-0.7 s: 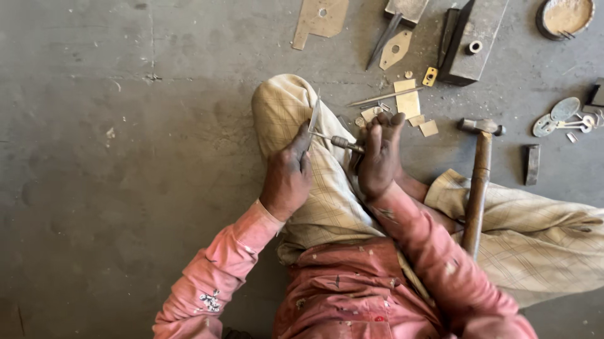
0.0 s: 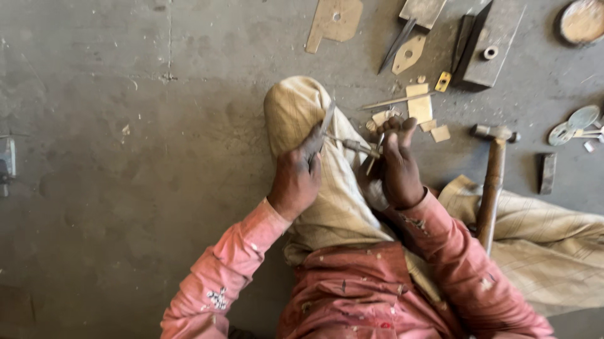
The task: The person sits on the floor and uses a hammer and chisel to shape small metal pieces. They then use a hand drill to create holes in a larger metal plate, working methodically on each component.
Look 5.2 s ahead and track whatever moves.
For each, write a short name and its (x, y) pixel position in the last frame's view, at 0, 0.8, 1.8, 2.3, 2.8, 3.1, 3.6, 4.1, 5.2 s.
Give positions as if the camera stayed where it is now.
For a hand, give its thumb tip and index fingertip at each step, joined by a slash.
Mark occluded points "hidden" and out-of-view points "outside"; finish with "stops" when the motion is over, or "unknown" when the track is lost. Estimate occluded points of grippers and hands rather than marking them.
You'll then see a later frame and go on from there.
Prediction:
dark metal plate: (327, 125) (332, 122) (329, 128) (328, 128) (328, 128) (327, 131) (351, 150) stops
T-handle tap wrench: (355, 146) (358, 147) (355, 152) (353, 155) (356, 153) (354, 155) (362, 177) stops
left hand: (315, 149)/(319, 119) (321, 154)/(325, 124) (320, 158)/(324, 124) (316, 155)/(320, 122) (315, 157)/(321, 123) (315, 156)/(322, 121) (334, 175)/(332, 125) (336, 182)/(341, 146) (337, 184)/(340, 161)
right hand: (382, 141)/(379, 125) (363, 152)/(375, 125) (368, 164)/(382, 124) (366, 167)/(371, 129) (365, 169)/(370, 144) (360, 170)/(362, 147) (367, 175)/(355, 163) (357, 187)/(357, 175) (358, 195)/(357, 179)

